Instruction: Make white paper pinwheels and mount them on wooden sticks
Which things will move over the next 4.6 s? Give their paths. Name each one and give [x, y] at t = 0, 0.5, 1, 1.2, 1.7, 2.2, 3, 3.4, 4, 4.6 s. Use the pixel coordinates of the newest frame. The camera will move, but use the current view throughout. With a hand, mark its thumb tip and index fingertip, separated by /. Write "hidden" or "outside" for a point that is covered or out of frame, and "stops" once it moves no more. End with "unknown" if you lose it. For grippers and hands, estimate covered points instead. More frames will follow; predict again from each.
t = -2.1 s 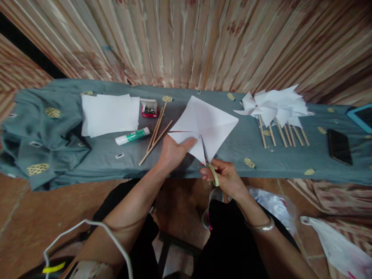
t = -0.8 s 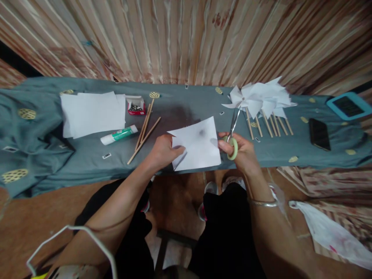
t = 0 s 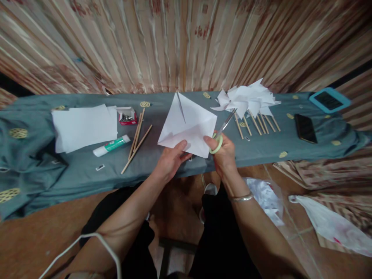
white paper square with diagonal slits: [188, 128] [158, 121] [161, 120] [163, 122] [165, 122] [164, 123] [170, 130] [170, 129] [173, 130] [173, 131]
green-handled scissors: [221, 133] [191, 161] [185, 164] [185, 165] [185, 164] [184, 163] [184, 161] stops
left hand: [188, 141]/[187, 139] [151, 122]/[152, 119] [154, 123]/[158, 122] [156, 125]/[159, 122] [158, 125]/[161, 122] [155, 125]/[157, 120] [161, 128]/[164, 127] [160, 127]/[164, 126] [165, 130]/[169, 130] [165, 130]/[169, 131]
right hand: [204, 136]/[208, 134] [187, 166]/[184, 165] [178, 173]/[177, 172] [178, 174]/[178, 172] [177, 176]/[178, 171] [176, 174]/[178, 171] [175, 172]/[179, 168] stops

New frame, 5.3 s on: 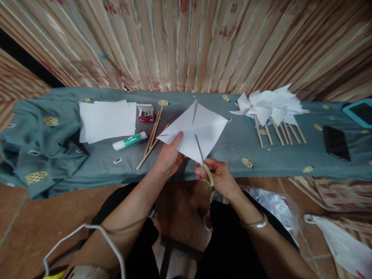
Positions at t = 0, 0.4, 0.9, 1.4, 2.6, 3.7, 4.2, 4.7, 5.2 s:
white paper square with diagonal slits: [194, 131] [193, 131] [181, 126] [193, 142] [188, 130] [185, 121] [182, 121] [183, 121] [189, 127]
green-handled scissors: [203, 162] [203, 162] [207, 168] [249, 138] [218, 145] [201, 168] [200, 167] [200, 166] [202, 164]
left hand: [186, 130]/[188, 132] [184, 130]/[187, 132] [172, 128]/[175, 121] [185, 137]/[185, 134] [191, 138]/[184, 127] [187, 135]/[178, 125] [185, 134]/[175, 122] [184, 136]/[176, 125] [189, 139]/[184, 133]
right hand: [191, 172]/[196, 170] [191, 172]/[196, 170] [198, 180]/[200, 176] [233, 143]/[235, 138] [206, 150]/[207, 149] [193, 174]/[195, 177] [190, 176]/[194, 174] stops

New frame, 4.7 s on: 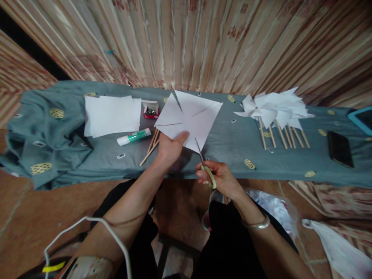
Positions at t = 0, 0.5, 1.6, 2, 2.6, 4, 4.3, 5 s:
white paper square with diagonal slits: [188, 119] [194, 126] [199, 128] [197, 129] [197, 129] [197, 143] stops
green-handled scissors: [203, 164] [205, 163] [206, 162] [206, 161] [207, 166] [249, 143] stops
left hand: [189, 134]/[181, 123] [193, 137]/[189, 132] [197, 142]/[194, 136] [197, 143]/[194, 136] [196, 140]/[192, 134] [203, 161]/[207, 151] stops
right hand: [194, 174]/[197, 172] [195, 172]/[198, 171] [195, 169]/[199, 171] [194, 169]/[199, 170] [198, 174]/[199, 169] [210, 140]/[207, 140] [210, 140]/[208, 139] [218, 141]/[216, 139]

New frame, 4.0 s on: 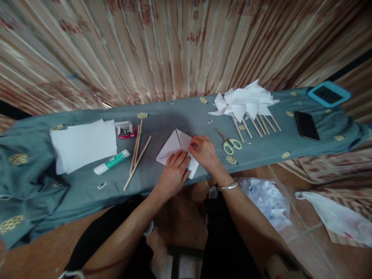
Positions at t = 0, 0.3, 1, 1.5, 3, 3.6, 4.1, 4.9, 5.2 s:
left hand: [188, 169]/[190, 158] [189, 171]/[190, 158] [189, 171]/[190, 159] [189, 171]/[190, 159] [189, 171]/[190, 160] [188, 171]/[190, 160] [188, 172]/[190, 160] [170, 156]/[170, 143] [173, 154]/[172, 141]
right hand: [191, 147]/[188, 147] [190, 147]/[189, 146] [198, 146]/[197, 144] [213, 141]/[208, 140] [181, 140]/[175, 142] [179, 133]/[174, 135] [179, 131]/[173, 131] [180, 152]/[179, 143] [179, 152]/[179, 143]

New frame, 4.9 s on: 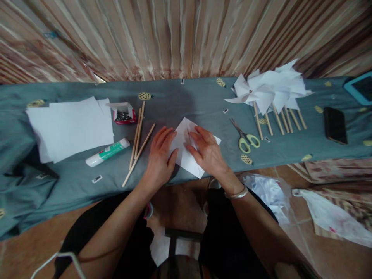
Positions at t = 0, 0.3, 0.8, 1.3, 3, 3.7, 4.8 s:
green and white glue stick: [110, 151] [110, 151] [110, 151] [110, 151] hidden [184, 152] [180, 159]
white glue stick cap: [94, 160] [94, 160] [94, 160] [94, 160] hidden [170, 146] [110, 151]
left hand: [177, 150]/[178, 134] [180, 147]/[179, 132] [170, 148]/[174, 132] [156, 154]/[167, 136] [116, 150]/[99, 122] [127, 151]/[134, 140] [173, 185]/[168, 157]

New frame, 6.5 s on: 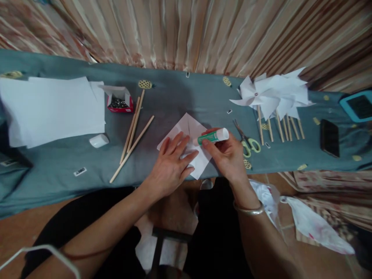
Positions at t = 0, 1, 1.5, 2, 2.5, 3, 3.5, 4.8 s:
green and white glue stick: [210, 138] [203, 138] [203, 138] [201, 139] [201, 140] [203, 140] [203, 139] [228, 133]
right hand: [202, 140]/[207, 136] [194, 144]/[197, 140] [192, 145]/[196, 139] [191, 146]/[193, 139] [191, 147]/[193, 142] [193, 147]/[194, 141] [193, 146]/[196, 140] [229, 130]/[223, 131]

